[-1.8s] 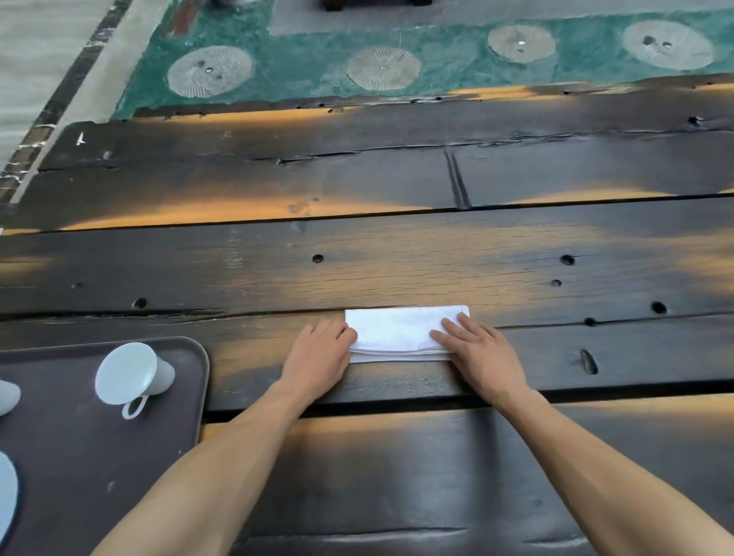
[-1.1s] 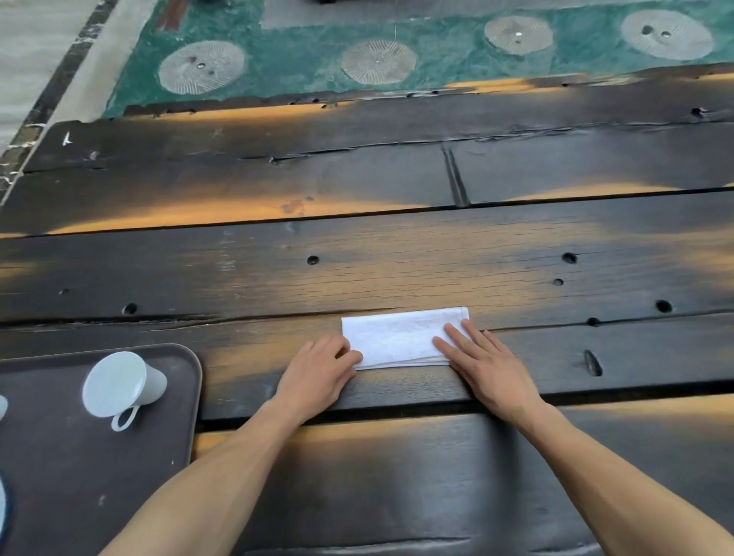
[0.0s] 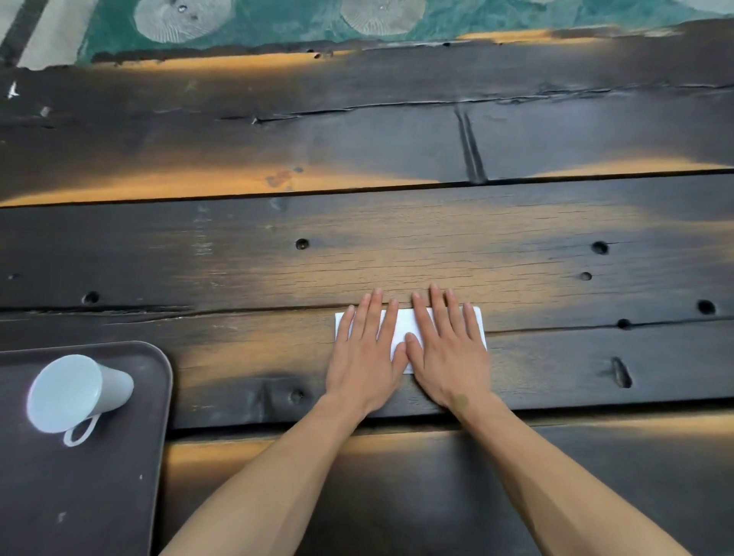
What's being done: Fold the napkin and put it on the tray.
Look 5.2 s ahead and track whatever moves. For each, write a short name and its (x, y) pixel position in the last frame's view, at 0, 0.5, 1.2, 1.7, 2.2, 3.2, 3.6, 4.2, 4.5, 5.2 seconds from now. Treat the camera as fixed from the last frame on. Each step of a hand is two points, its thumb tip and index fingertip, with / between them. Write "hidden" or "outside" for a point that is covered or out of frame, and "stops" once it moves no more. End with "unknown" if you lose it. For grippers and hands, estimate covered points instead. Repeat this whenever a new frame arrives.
white folded napkin: (408, 338) (408, 338) (411, 348) (394, 376) (260, 434) (34, 550) (51, 544) (51, 536) (59, 531) (41, 541)
left hand: (400, 341)/(386, 302) (378, 344)/(351, 298) (347, 335)/(341, 320) (306, 371)/(301, 349) (142, 437)/(143, 408) outside outside outside outside outside
right hand: (413, 334)/(425, 295) (427, 337)/(443, 293) (470, 345)/(478, 332) (473, 374)/(466, 353) (345, 429)/(349, 394) (121, 538)/(131, 510) (121, 538)/(131, 513) (125, 526)/(138, 496) (127, 523)/(142, 500) (68, 549)/(95, 502)

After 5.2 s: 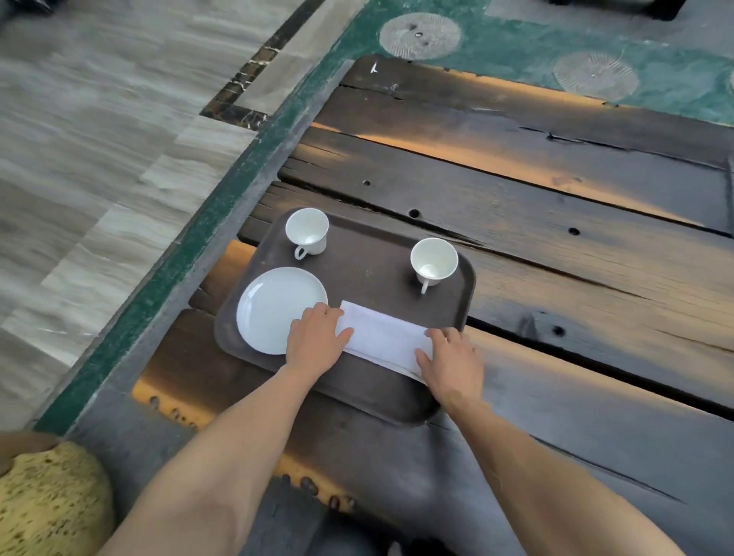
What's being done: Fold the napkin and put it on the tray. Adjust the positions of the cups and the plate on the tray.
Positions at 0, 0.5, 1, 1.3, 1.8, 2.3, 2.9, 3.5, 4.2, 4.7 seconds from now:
left hand: (347, 325)/(337, 311) (333, 360)/(323, 350) (284, 318)/(283, 311) (268, 294)/(271, 289) (274, 256)/(276, 252) (295, 243)/(302, 216) (307, 245)/(311, 220) (308, 245)/(311, 220) (291, 253)/(292, 236) (302, 283)/(303, 272)
right hand: (421, 346)/(428, 330) (390, 354)/(396, 349) (332, 325)/(339, 332) (312, 302)/(319, 313) (314, 271)/(323, 278) (315, 254)/(335, 227) (304, 245)/(330, 230) (308, 247)/(332, 232) (319, 268)/(335, 262) (341, 293)/(357, 293)

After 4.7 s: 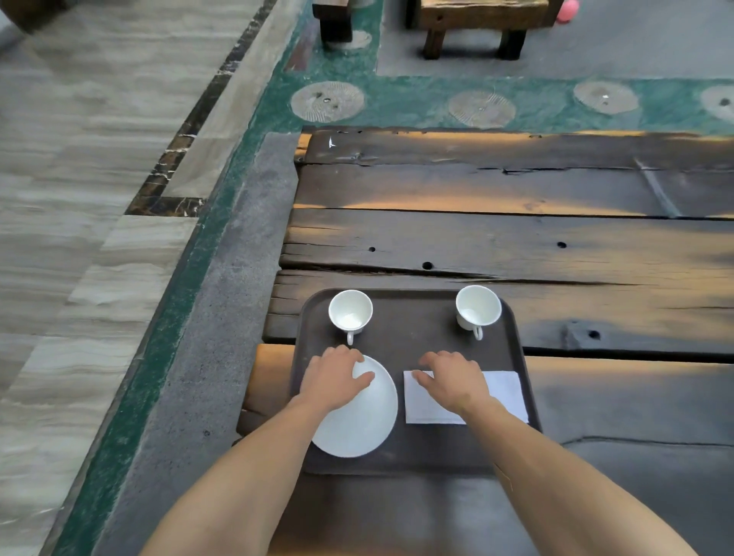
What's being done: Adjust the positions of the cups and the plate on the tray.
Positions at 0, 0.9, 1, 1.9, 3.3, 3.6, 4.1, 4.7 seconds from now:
white cup: (477, 308) (477, 308) (477, 308) (474, 310) (458, 314) stops
left hand: (371, 368)/(361, 356) (451, 337)/(438, 315) (455, 335)/(442, 307) (474, 328)/(459, 304) (459, 330)/(443, 308) (455, 331)/(442, 310) (434, 360)/(423, 337) (361, 400)/(351, 376)
right hand: (415, 366)/(422, 360) (498, 338)/(503, 325) (494, 337)/(499, 314) (472, 324)/(479, 313) (457, 330)/(463, 314) (461, 331)/(468, 316) (480, 358)/(481, 348) (427, 395)/(429, 375)

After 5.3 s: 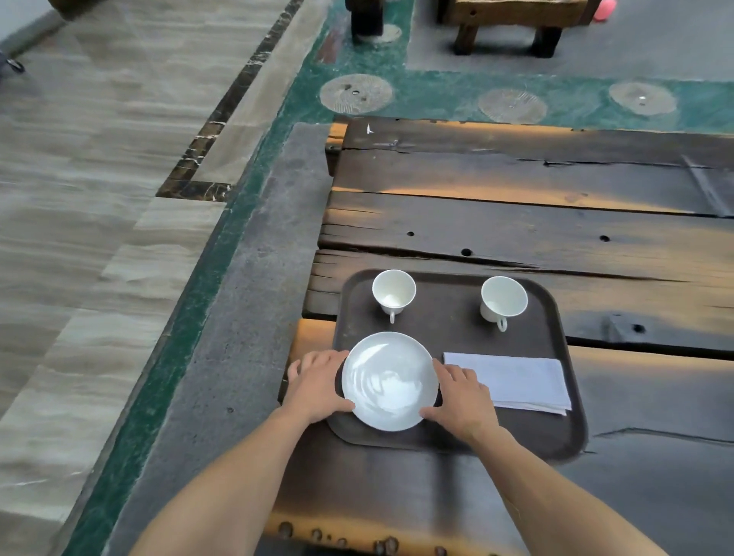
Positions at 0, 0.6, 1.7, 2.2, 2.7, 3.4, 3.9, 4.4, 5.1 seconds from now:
left hand: (354, 405)/(350, 350) (356, 412)/(351, 348) (353, 404)/(353, 345) (410, 390)/(411, 362) (462, 395)/(462, 376) (451, 389)/(454, 391) (467, 391)/(453, 388) (497, 383)/(485, 351) (498, 384)/(495, 352)
right hand: (421, 409)/(433, 360) (419, 419)/(434, 363) (419, 416)/(435, 365) (501, 402)/(496, 376) (573, 408)/(553, 395) (572, 407)/(552, 400) (547, 398)/(554, 401) (509, 380)/(520, 347) (510, 385)/(511, 353)

